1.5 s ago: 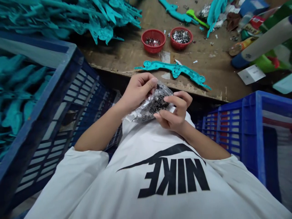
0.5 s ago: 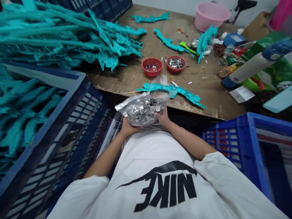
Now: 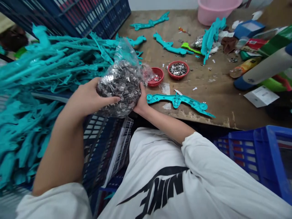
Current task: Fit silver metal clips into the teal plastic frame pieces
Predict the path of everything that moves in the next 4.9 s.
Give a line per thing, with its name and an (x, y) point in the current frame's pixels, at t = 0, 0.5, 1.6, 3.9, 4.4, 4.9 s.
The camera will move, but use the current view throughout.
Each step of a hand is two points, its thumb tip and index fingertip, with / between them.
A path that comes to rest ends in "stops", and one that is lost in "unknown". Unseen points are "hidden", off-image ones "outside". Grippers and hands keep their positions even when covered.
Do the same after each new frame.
clear plastic bag of metal clips: (120, 87) (124, 79) (126, 79) (121, 69) (120, 66) (125, 66)
right hand: (139, 79)/(127, 82) (143, 74)/(130, 76) (147, 70)/(133, 72) (148, 58)/(125, 62) (150, 56)/(124, 60) (150, 51)/(127, 56)

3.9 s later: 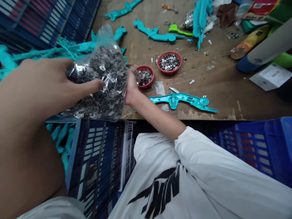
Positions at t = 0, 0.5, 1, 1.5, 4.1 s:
clear plastic bag of metal clips: (101, 82) (98, 80) (104, 78) (110, 95) (70, 146)
left hand: (103, 84)/(70, 82) (104, 83)/(69, 82) (110, 91)/(89, 85) (121, 112)/(103, 102) (67, 98)/(76, 99)
right hand: (131, 61)/(107, 70) (132, 58)/(105, 68) (130, 52)/(106, 63) (111, 68)/(110, 79) (75, 90)/(75, 93)

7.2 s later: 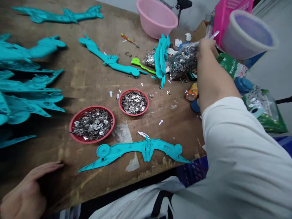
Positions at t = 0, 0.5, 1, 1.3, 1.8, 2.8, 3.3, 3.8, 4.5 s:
clear plastic bag of metal clips: (184, 60) (192, 70) stops
small red basket of metal clips: (134, 103) (134, 103) (132, 107) (138, 120) (143, 121) stops
teal plastic frame piece: (161, 58) (161, 58) (161, 58) (161, 58) (161, 52) (173, 64) (148, 66) (125, 69) (124, 68)
teal plastic frame piece: (165, 52) (165, 52) (165, 52) (165, 52) (165, 47) (165, 62) (142, 61) (120, 59) (116, 58)
right hand: (194, 28)/(200, 25) (145, 82)/(147, 70) (124, 114)/(124, 88) (131, 126)/(129, 98) (151, 68)/(162, 59) (193, 81)/(185, 85) unknown

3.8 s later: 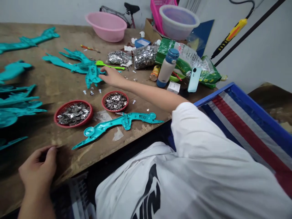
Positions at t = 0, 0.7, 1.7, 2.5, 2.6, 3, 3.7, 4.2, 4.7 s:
teal plastic frame piece: (126, 120) (128, 123) (119, 133) (126, 134) (127, 133) (116, 132) (116, 143) stops
white pen: (121, 113) (121, 113) (121, 113) (121, 113) (126, 114) (138, 115) (134, 103) (130, 111) (130, 107)
left hand: (58, 146)/(60, 142) (91, 141)/(91, 145) (45, 153)/(61, 149) (107, 146)/(105, 140) (115, 145)/(115, 136) (99, 145)/(99, 139) (106, 128)/(100, 119) (124, 91)/(118, 94) (130, 90)/(120, 87)
right hand: (100, 76)/(97, 76) (150, 125)/(143, 114) (143, 125)/(140, 118) (140, 112)/(133, 112) (141, 115)/(133, 117) (147, 111)/(145, 112) (144, 110)/(134, 104) (135, 120)/(131, 109) (136, 119)/(131, 110)

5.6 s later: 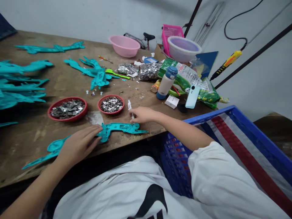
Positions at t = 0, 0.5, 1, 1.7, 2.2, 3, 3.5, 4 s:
teal plastic frame piece: (104, 131) (103, 133) (102, 134) (103, 136) (103, 135) (107, 138) (112, 139) (98, 128)
white pen: (130, 109) (157, 97) (162, 104) (161, 104) (154, 103) stops
small red and yellow screwdriver: (105, 59) (105, 59) (105, 59) (105, 59) (105, 59) (102, 58) (103, 60) (89, 41)
left hand: (100, 139)/(106, 130) (96, 147)/(103, 137) (93, 144)/(100, 135) (96, 144)/(99, 137) (95, 144)/(99, 138) (97, 144)/(100, 140) (103, 146)/(103, 143) (101, 143)/(102, 135)
right hand: (132, 122)/(131, 118) (159, 103)/(157, 103) (159, 110)/(159, 108) (159, 109)/(161, 109) (154, 102)/(160, 105) (105, 61)/(106, 60) (101, 62)/(104, 61) (83, 51)/(108, 50)

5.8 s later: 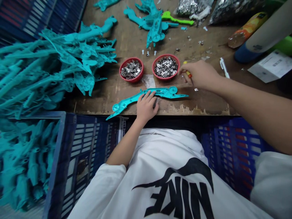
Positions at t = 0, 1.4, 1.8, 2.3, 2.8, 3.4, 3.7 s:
teal plastic frame piece: (148, 94) (145, 99) (148, 100) (147, 99) (135, 95) (130, 94) (130, 94)
teal plastic frame piece: (155, 21) (155, 21) (155, 21) (154, 21) (141, 58) (116, 127) (118, 129)
teal plastic frame piece: (149, 11) (149, 11) (149, 11) (149, 11) (149, 11) (152, 15) (157, 15)
small red and yellow screwdriver: (188, 75) (197, 73) (197, 73) hidden hidden hidden hidden
left hand: (156, 102)/(157, 100) (133, 71)/(134, 68) (133, 68)/(135, 69) (155, 110)/(157, 100) (143, 106)/(145, 98) (132, 112)/(138, 117) (134, 115)/(140, 122)
right hand: (188, 77)/(181, 74) (176, 104)/(174, 91) (179, 102)/(175, 89) (149, 49)/(156, 28) unknown

